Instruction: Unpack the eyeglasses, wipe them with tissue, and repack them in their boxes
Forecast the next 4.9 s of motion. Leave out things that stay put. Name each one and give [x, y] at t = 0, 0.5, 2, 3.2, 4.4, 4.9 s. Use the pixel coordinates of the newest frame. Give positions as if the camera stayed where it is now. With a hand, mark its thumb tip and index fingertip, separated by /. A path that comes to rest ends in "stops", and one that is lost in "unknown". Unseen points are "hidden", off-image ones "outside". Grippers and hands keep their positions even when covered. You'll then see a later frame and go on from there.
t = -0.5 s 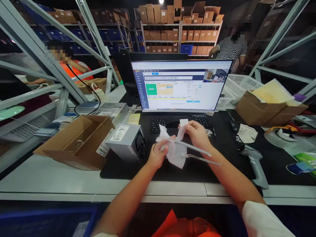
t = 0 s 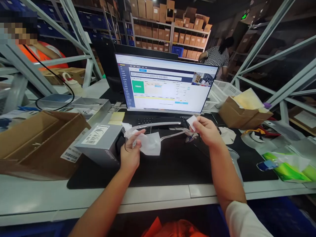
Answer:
clear-framed eyeglasses: [147, 136] [146, 135] [151, 142] [156, 150] [155, 148] [154, 149]
narrow white temple sleeve: [192, 122] [189, 131] [189, 134] [188, 131] hidden [185, 131]
left hand: [139, 140]/[140, 133] [139, 138]/[138, 132] [146, 143]/[144, 135] [148, 148]/[144, 141] [145, 148]/[142, 142] [146, 148]/[141, 142]
right hand: [193, 122]/[193, 128] [188, 129]/[191, 134] [186, 131]/[188, 133] [186, 129]/[189, 137] [182, 137]/[186, 138] [182, 128]/[185, 129]

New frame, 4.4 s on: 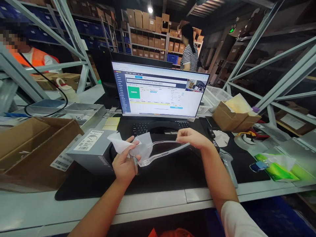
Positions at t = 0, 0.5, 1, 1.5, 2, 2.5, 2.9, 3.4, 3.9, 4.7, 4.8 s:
clear-framed eyeglasses: [150, 153] [149, 153] [148, 150] [149, 153] [150, 155] [148, 154] [144, 154] [146, 156] [148, 156] [149, 171] [149, 168]
white translucent pouch: [140, 146] [139, 146] [138, 145] [137, 144] [137, 145] [135, 144] [133, 144] [134, 145] [134, 146] [151, 157] [152, 156]
narrow white temple sleeve: hidden [179, 135] [187, 145] [184, 139] [188, 143] [183, 138] [183, 138] [181, 141] [180, 145] [189, 160] [186, 157]
right hand: [177, 140]/[180, 141] [177, 132]/[179, 133] [176, 132]/[176, 131] [178, 132]/[178, 133] [178, 132]/[179, 134] [179, 129]/[178, 128] [180, 129]/[181, 132] [177, 133]/[178, 135] [177, 133]/[177, 135] [168, 151]/[172, 155] [164, 152]/[168, 156]

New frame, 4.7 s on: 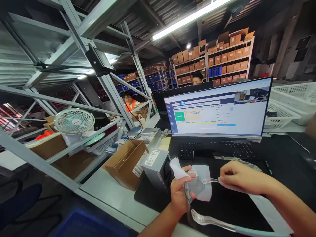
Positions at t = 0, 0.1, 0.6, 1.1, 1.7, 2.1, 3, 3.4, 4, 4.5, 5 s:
clear-framed eyeglasses: [198, 199] [198, 195] [188, 171] [196, 173] [194, 171] [202, 195] [196, 190] [194, 187] [204, 191] [195, 187] [205, 200]
white translucent pouch: [199, 182] [200, 182] [196, 179] [201, 184] [197, 179] [208, 201] [202, 177] [201, 172] [209, 190] [202, 193] [209, 185]
narrow white temple sleeve: [259, 204] [252, 196] hidden hidden hidden hidden hidden hidden hidden hidden hidden
left hand: [195, 200]/[191, 180] [193, 196]/[192, 178] [178, 167]/[183, 163] [195, 175]/[197, 169] [192, 171]/[194, 168] [199, 193]/[206, 189] [195, 184]/[198, 179] [192, 179]/[195, 175] [205, 193]/[208, 187] [195, 180]/[197, 174] [203, 198]/[208, 190]
right hand: [221, 180]/[227, 187] [215, 180]/[221, 186] [209, 173]/[201, 163] [213, 171]/[212, 173] [205, 174]/[199, 170] [202, 167]/[199, 166] [211, 168]/[204, 162] [218, 171]/[205, 162] [207, 182]/[218, 191] [212, 174]/[217, 178] [207, 164]/[212, 170]

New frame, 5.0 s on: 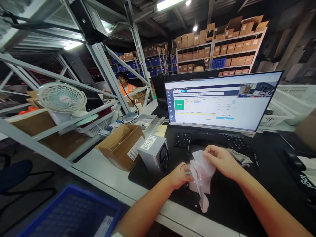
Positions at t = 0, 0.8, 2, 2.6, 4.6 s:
clear-framed eyeglasses: [197, 184] [180, 158] [196, 178] [187, 169] [192, 161]
white translucent pouch: [203, 171] [184, 152] [203, 164] [206, 158] hidden
left hand: [197, 182]/[201, 176] [171, 149]/[175, 148] [196, 166]/[200, 161] [184, 165]/[189, 159] [190, 159]/[192, 157]
right hand: [204, 153]/[207, 159] [198, 190]/[190, 176] [196, 159]/[198, 169] [201, 151]/[210, 164] unknown

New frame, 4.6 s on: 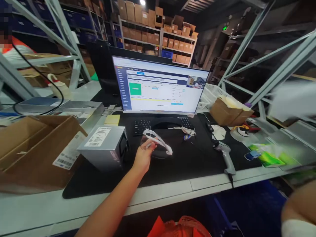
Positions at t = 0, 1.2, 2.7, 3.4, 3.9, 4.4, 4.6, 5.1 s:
clear-framed eyeglasses: [157, 144] [150, 140] [170, 137] [169, 131] [170, 132] [171, 139] [172, 144] [171, 142]
white translucent pouch: hidden [215, 133] [175, 153] [177, 153] [173, 147] [172, 141] stops
left hand: [154, 142]/[156, 140] [147, 139]/[151, 139] [169, 138]/[168, 133] [166, 130]/[161, 131] [169, 132]/[163, 134] [172, 138]/[167, 135] [173, 139]/[171, 136] [174, 142]/[171, 141]

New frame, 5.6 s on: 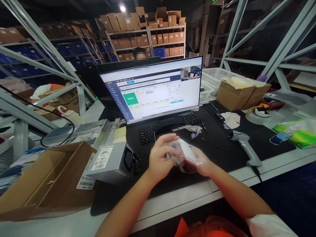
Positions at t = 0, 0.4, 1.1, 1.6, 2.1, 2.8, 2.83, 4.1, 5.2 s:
clear-framed eyeglasses: [182, 155] [195, 171] [181, 147] [179, 148] [184, 159] [184, 145] [182, 146] [179, 161] [182, 153]
white translucent pouch: [185, 155] [178, 158] [187, 145] [180, 145] [185, 160] [185, 145] [183, 147] [180, 163] [181, 157]
left hand: [181, 155]/[177, 153] [189, 168]/[194, 165] [178, 149]/[180, 151] [175, 147]/[176, 148] [185, 156]/[179, 136] [177, 151]/[177, 154] [176, 151]/[176, 154] [182, 170]/[178, 171] [184, 153]/[179, 152]
right hand: [183, 152]/[183, 161] [184, 159]/[184, 159] [181, 146]/[182, 155] [181, 154]/[182, 161] [181, 159]/[186, 160] [188, 141]/[192, 147] [187, 142]/[192, 147] [186, 145]/[190, 153] [183, 156]/[182, 139]

